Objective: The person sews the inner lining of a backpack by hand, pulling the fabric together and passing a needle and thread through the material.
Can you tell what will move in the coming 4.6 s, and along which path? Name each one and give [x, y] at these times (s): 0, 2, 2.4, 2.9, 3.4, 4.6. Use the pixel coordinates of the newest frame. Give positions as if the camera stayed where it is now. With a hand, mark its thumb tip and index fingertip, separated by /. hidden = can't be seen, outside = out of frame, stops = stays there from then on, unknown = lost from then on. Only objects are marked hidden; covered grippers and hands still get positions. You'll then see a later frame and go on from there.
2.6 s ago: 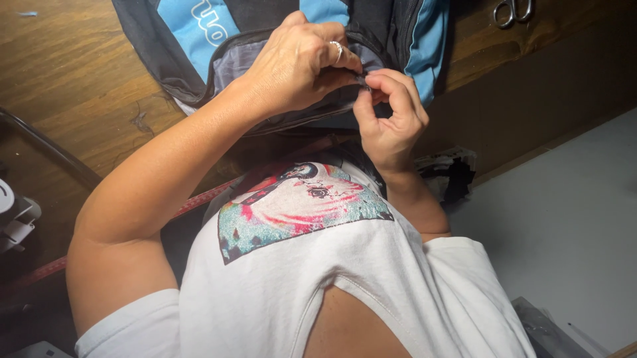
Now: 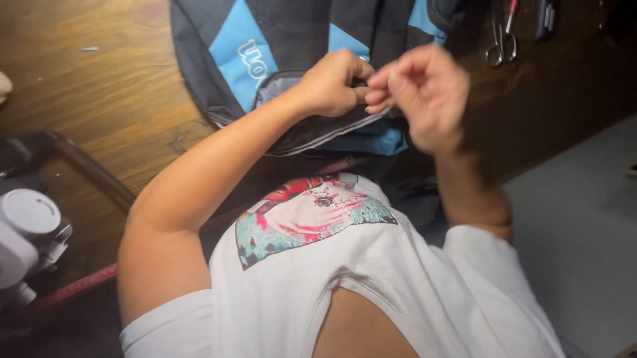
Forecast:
black and blue backpack: [309, 60] [314, 46] [329, 86] [328, 89] [325, 89] [326, 94]
sewing needle with thread: [372, 89] hidden [395, 120] [402, 127] [398, 130] [406, 131]
left hand: [372, 91]/[367, 95] [380, 95]/[386, 92] [387, 108]/[384, 108] [387, 109]/[388, 113] [387, 108]/[386, 109] [406, 131]/[400, 127]
right hand: [393, 70]/[393, 69] outside [401, 131]/[399, 127] [406, 136]/[409, 131] [396, 138]/[400, 134] [412, 139]/[414, 137]

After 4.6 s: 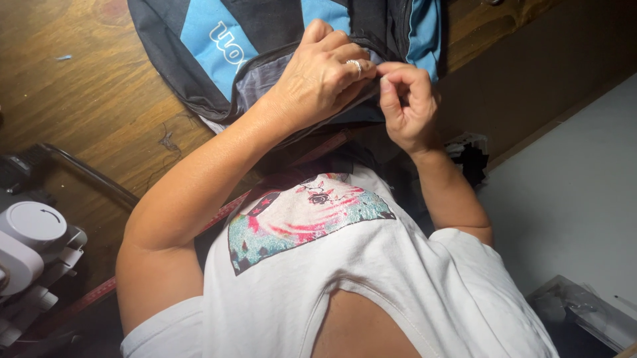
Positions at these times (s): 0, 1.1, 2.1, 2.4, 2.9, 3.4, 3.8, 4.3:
black and blue backpack: [284, 50] [290, 53] [298, 60] [303, 60] [303, 62] [303, 70] [295, 58] [289, 38]
sewing needle with thread: [378, 76] [370, 64] [372, 70] [378, 70] hidden hidden hidden hidden
left hand: [378, 74]/[371, 73] [355, 73]/[355, 41] [356, 94]/[370, 44] [349, 107]/[365, 47] [256, 162]/[241, 138] [255, 106]/[255, 99] [294, 67]/[300, 64] [331, 74]/[316, 37]
right hand: [386, 83]/[389, 81] [369, 63]/[378, 64] [371, 78]/[372, 62] [378, 71]/[379, 57] [306, 134]/[301, 117] [331, 96]/[351, 85] [343, 87]/[336, 81] [319, 42]/[326, 47]

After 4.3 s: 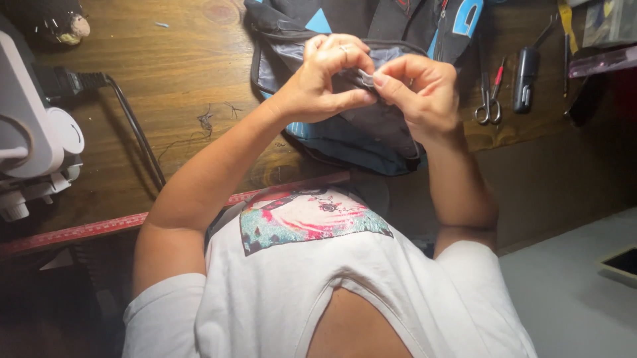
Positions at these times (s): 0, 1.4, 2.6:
black and blue backpack: [353, 68] [352, 70] [365, 58]
left hand: [373, 103]/[370, 76] [356, 80]/[369, 72] [334, 59]/[326, 70]
right hand: [375, 77]/[377, 83] [365, 109]/[366, 98] [364, 118]/[381, 86]

